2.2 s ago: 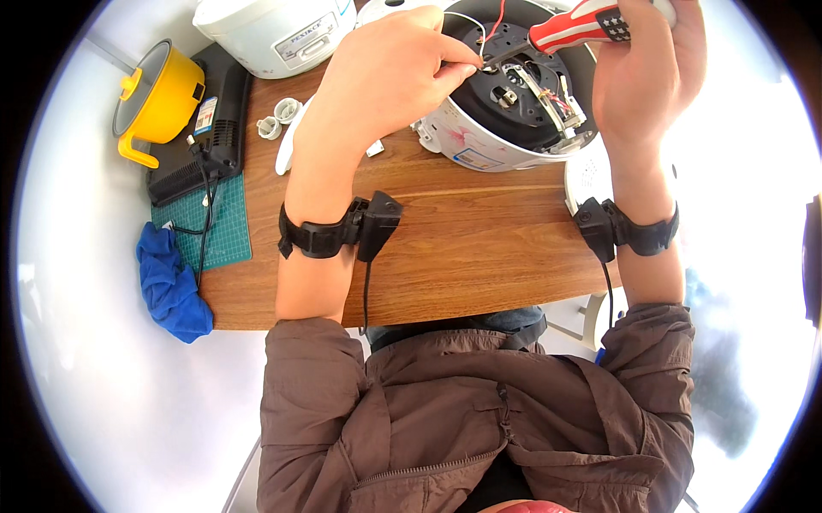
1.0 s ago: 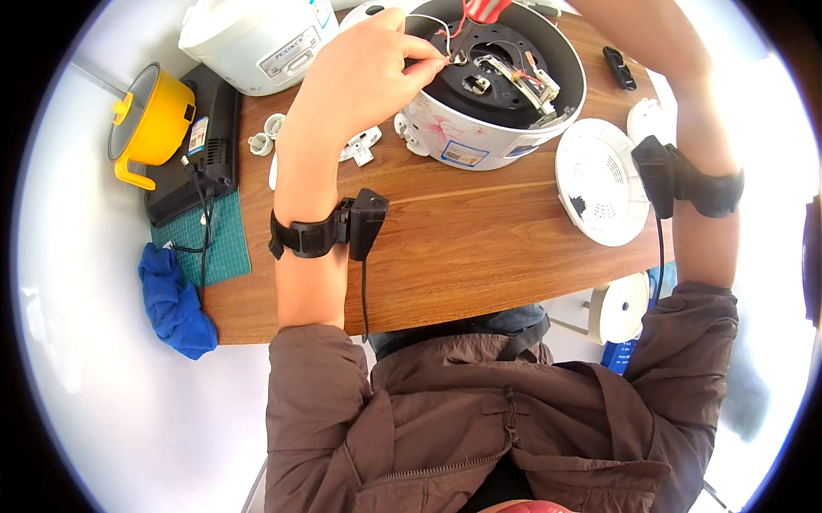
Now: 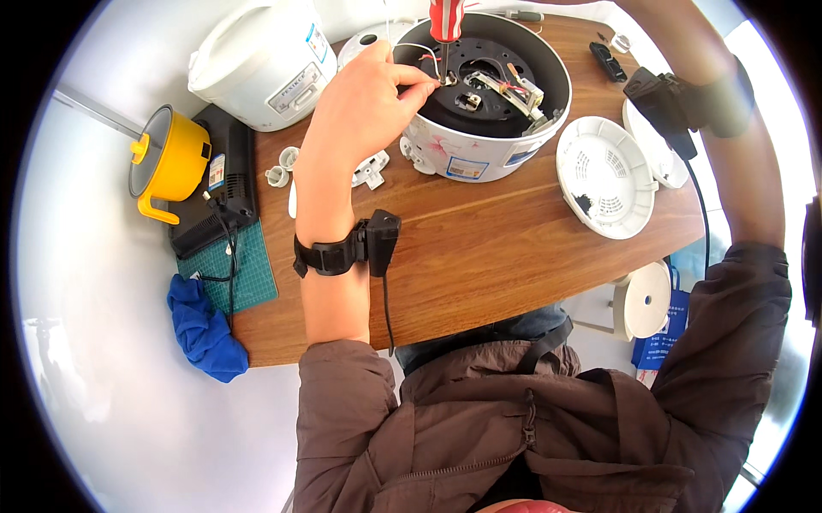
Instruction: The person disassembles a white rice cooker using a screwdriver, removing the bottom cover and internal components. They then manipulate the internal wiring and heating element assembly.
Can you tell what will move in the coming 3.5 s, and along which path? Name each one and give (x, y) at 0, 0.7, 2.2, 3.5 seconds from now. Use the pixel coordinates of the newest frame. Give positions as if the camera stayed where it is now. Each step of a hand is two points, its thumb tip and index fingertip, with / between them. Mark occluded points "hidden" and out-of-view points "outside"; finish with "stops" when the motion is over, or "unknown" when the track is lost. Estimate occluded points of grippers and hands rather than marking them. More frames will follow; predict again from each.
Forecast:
stars-and-stripes screwdriver: (446, 19) (448, 19) (450, 35) (429, 39)
short white wire: (423, 47) (421, 50) (406, 55) (409, 53)

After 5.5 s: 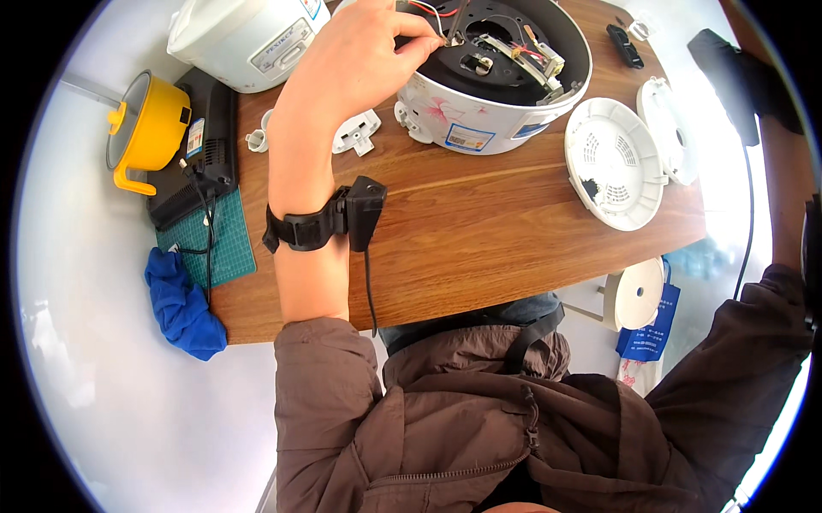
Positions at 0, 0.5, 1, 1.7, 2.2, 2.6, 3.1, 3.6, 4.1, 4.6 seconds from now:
stars-and-stripes screwdriver: (460, 10) (479, 9) (478, 8) (477, 6) (478, 4) (536, 27) (586, 55) (575, 52) (577, 52) (593, 36)
short white wire: (432, 9) (451, 4) (446, 4) (442, 2) (441, 4) (436, 4) (441, 2) (433, 5) outside hidden
red wire: (448, 14) (448, 14) (448, 14) (448, 14) (448, 14) (448, 14) (441, 7) (436, 2) (443, 9) (468, 4)
left hand: (443, 38)/(436, 35) (447, 37)/(439, 35) (448, 37)/(440, 35) (445, 37)/(439, 34) (444, 38)/(436, 36) (444, 37)/(434, 37) (443, 42)/(442, 36) (447, 38)/(449, 33) (447, 36)/(446, 31) (416, 19)/(416, 14)

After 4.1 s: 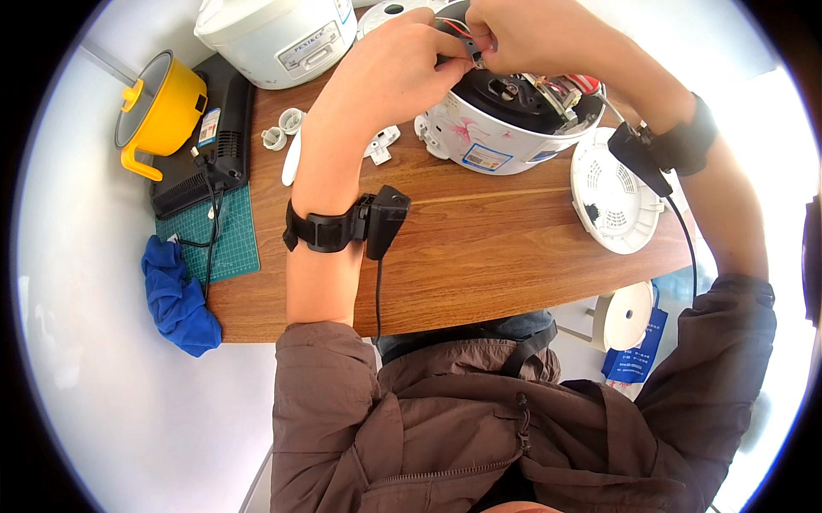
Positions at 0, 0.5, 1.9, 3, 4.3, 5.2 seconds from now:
stars-and-stripes screwdriver: (584, 83) (606, 76) (656, 173) (617, 168) (600, 192) (626, 199)
short white wire: (460, 24) hidden (381, 100) hidden hidden hidden
red wire: (460, 31) (487, 30) (502, 27) stops
left hand: (469, 61)/(466, 55) (442, 42)/(442, 36) (371, 96)/(374, 93) (477, 64)/(491, 56) (488, 80)/(502, 65) (511, 93)/(515, 79)
right hand: (498, 52)/(505, 44) (510, 6)/outside (641, 38)/(618, 18) (559, 89)/(563, 71) (574, 113)/(579, 103) (668, 147)/(660, 133)

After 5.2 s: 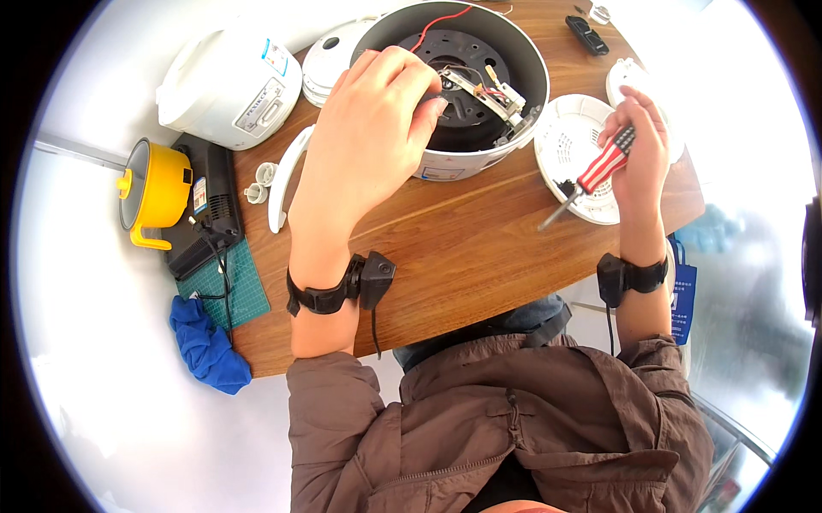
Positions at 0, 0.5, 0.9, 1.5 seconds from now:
stars-and-stripes screwdriver: (600, 168) (626, 150) (603, 146) (583, 161)
left hand: (431, 104)/(431, 88) (462, 174)/(439, 143) (453, 166)/(454, 149) (451, 166)/(451, 159)
right hand: (630, 100)/(618, 88) (683, 148)/(678, 138) (651, 131)/(647, 124) (591, 172)/(600, 157)

